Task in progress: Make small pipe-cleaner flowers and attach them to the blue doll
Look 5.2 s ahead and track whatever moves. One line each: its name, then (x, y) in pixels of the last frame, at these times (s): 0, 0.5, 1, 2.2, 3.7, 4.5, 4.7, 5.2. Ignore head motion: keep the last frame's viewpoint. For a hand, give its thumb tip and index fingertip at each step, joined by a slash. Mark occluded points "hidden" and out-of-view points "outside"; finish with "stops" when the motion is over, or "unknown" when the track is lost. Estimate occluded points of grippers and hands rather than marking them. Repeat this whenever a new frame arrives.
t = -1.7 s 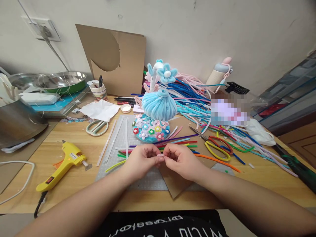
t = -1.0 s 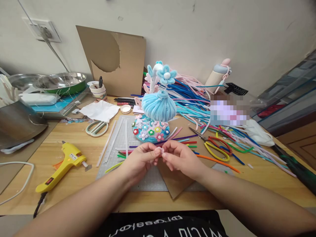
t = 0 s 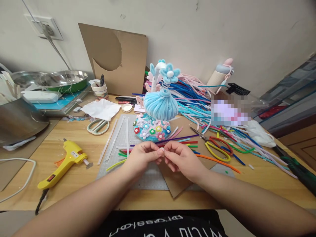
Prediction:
small pink pipe-cleaner flower: (162, 151) (162, 153) (164, 155) (165, 156) (164, 153) (164, 156) (165, 158) (164, 154)
left hand: (166, 151)/(161, 154) (164, 150)/(160, 156) (166, 152)/(161, 158) (166, 153)/(162, 159) (170, 156)/(165, 156) (166, 155)/(163, 155) (168, 157)/(163, 157) (167, 154)/(162, 154)
right hand: (163, 151)/(165, 155) (164, 154)/(163, 153) (165, 157)/(166, 156) (165, 159)/(166, 159) (165, 153)/(169, 157) (167, 158)/(166, 158) (168, 158)/(167, 160) (167, 156)/(167, 155)

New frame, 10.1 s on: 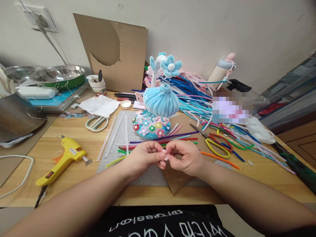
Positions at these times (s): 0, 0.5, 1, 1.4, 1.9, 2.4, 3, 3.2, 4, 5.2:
small pink pipe-cleaner flower: (165, 156) (164, 149) (164, 150) (166, 153) (162, 153) (164, 155) (163, 148) (161, 148) (162, 151) (163, 148)
left hand: (168, 154)/(163, 153) (165, 148)/(160, 148) (167, 151)/(163, 151) (167, 153)/(164, 153) (165, 149)/(162, 151) (167, 151)/(163, 152) (166, 149)/(163, 149) (165, 149)/(162, 149) (167, 154)/(160, 153) (164, 148)/(160, 148)
right hand: (166, 157)/(166, 155) (164, 151)/(165, 152) (166, 153)/(167, 157) (165, 152)/(169, 154) (164, 153)/(165, 153) (166, 154)/(166, 154) (165, 148)/(165, 152) (164, 150)/(164, 155) (166, 154)/(168, 160) (164, 150)/(164, 150)

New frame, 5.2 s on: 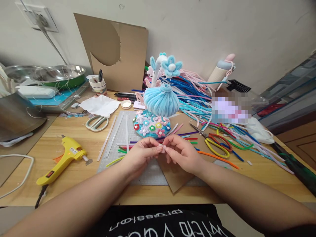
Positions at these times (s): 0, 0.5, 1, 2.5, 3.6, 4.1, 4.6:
left hand: (164, 148)/(160, 148) (166, 147)/(162, 147) (166, 148)/(161, 148) (165, 150)/(162, 152) (166, 147)/(160, 149) (161, 154)/(158, 156) (165, 146)/(158, 147)
right hand: (165, 150)/(164, 149) (163, 148)/(164, 153) (164, 146)/(164, 153) (164, 150)/(165, 157) (162, 147)/(165, 156) (164, 153)/(169, 161) (163, 145)/(164, 151)

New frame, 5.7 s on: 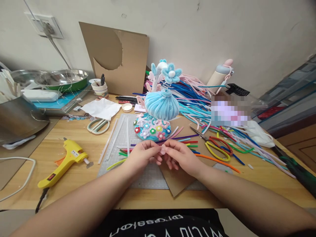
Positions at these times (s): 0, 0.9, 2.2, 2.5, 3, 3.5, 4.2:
small pink pipe-cleaner flower: (163, 150) (163, 153) (164, 153) (165, 157) (164, 149) stops
left hand: (165, 147)/(160, 151) (161, 155)/(159, 157) (166, 152)/(161, 155) (166, 158)/(162, 159) (165, 149)/(158, 153) (167, 149)/(161, 151) (163, 154)/(162, 155)
right hand: (163, 148)/(163, 153) (162, 154)/(168, 158) (162, 151)/(167, 155) (163, 157)/(168, 158) (165, 147)/(164, 153) (164, 149)/(166, 155) (164, 153)/(166, 157)

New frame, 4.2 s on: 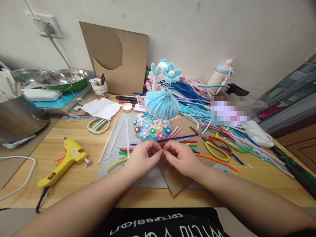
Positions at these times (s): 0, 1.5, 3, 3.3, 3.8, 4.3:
right hand: (163, 152)/(166, 156) (161, 152)/(163, 154) (162, 148)/(164, 155) (161, 152)/(164, 159) (163, 157)/(167, 164) (163, 157)/(167, 163)

